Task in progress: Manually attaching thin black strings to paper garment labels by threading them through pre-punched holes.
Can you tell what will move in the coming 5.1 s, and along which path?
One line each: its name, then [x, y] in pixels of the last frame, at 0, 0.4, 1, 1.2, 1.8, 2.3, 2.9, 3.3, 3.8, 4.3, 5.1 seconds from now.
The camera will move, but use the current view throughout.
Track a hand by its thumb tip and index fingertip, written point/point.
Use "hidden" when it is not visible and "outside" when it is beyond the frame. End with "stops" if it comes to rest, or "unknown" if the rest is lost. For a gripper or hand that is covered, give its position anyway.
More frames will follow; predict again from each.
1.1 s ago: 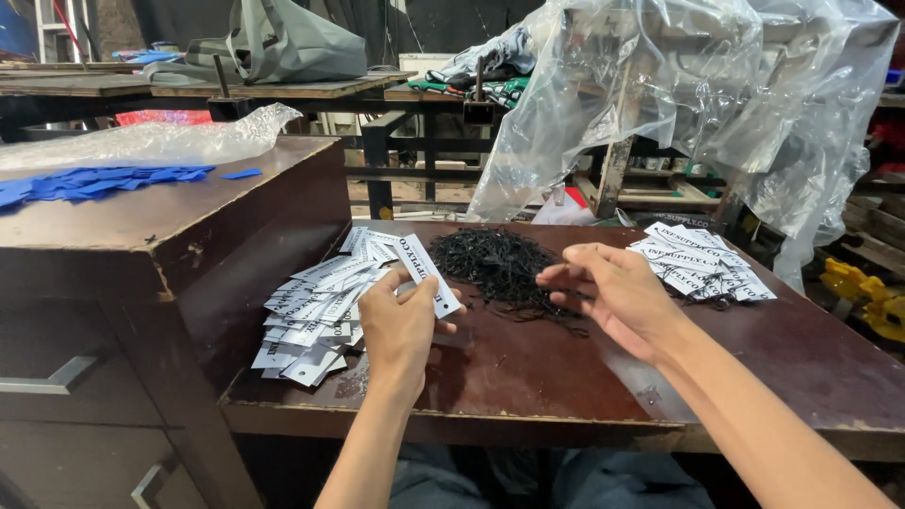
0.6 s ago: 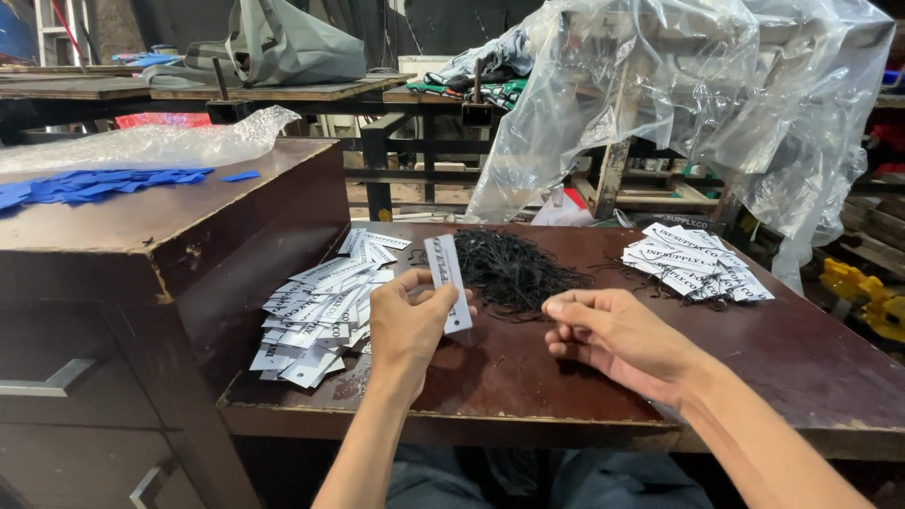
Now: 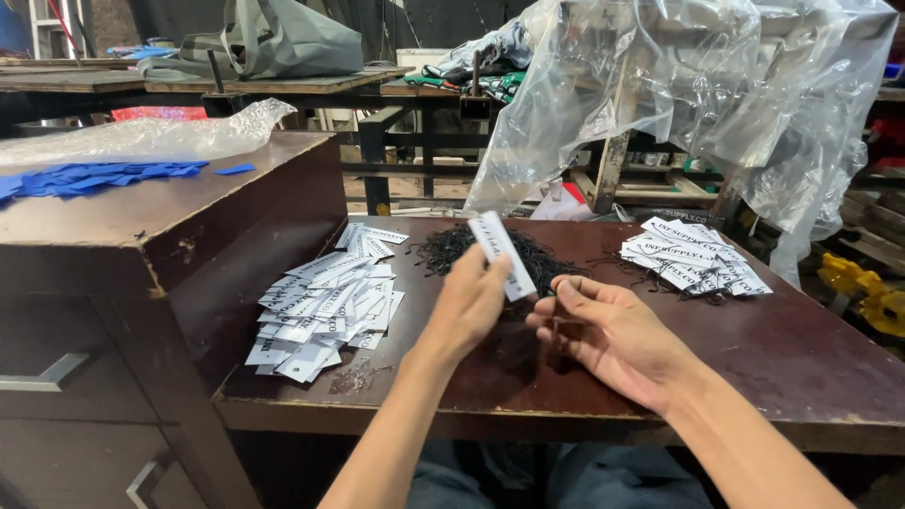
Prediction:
white printed paper label: [502, 256] [475, 258] [476, 272] [483, 264] [506, 272] [501, 273] [506, 278] [503, 276] [507, 276] [479, 265] [436, 245]
thin black string: [554, 314] [545, 299] [518, 313] [520, 305] [521, 316] [516, 315] [511, 316] [514, 315] [515, 310] [514, 295] [511, 278]
left hand: [509, 258]/[512, 256] [480, 259]/[485, 275] [489, 289]/[486, 292] [499, 283]/[501, 295] [516, 291]/[513, 308] [516, 298]/[513, 308] [510, 307]/[512, 312] [509, 303]/[509, 307] [507, 305]/[501, 296] [476, 292]/[474, 284] [442, 278]/[441, 274]
right hand: [561, 283]/[549, 287] [549, 279]/[542, 281] [526, 307]/[524, 290] [531, 303]/[537, 284] [523, 307]/[528, 286] [521, 304]/[520, 292] [512, 310]/[511, 303] [517, 295]/[513, 306] [524, 292]/[520, 302] [549, 286]/[555, 271] [583, 267]/[592, 261]

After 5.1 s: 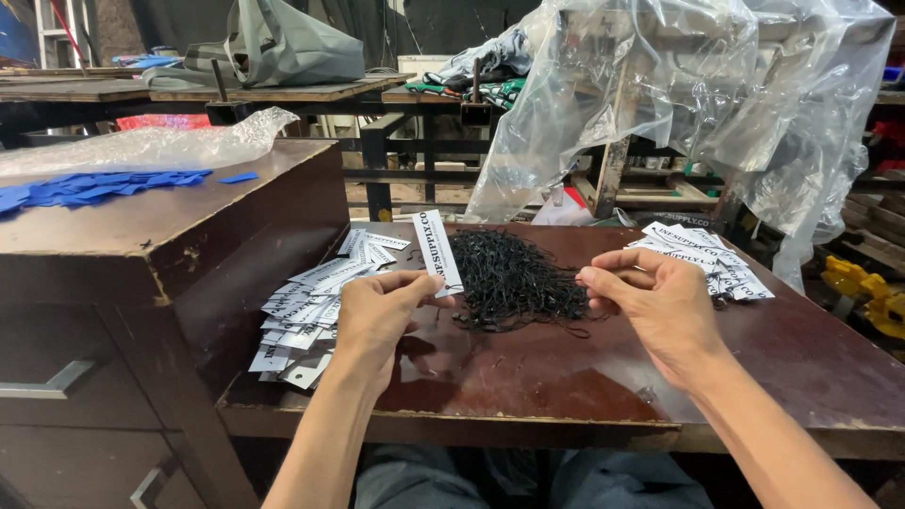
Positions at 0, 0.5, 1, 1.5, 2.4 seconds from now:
white printed paper label: [437, 253] [446, 267] [545, 318] [643, 251] [694, 252]
thin black string: [512, 284] [531, 291] [509, 345] [597, 254] hidden
left hand: [443, 285]/[442, 281] [448, 290]/[446, 293] [520, 334]/[529, 338] [494, 300]/[490, 291] [375, 257]/[381, 254]
right hand: [583, 274]/[592, 267] [616, 281]/[621, 276] [563, 296]/[557, 307] [677, 264]/[681, 260] [592, 286]/[597, 285]

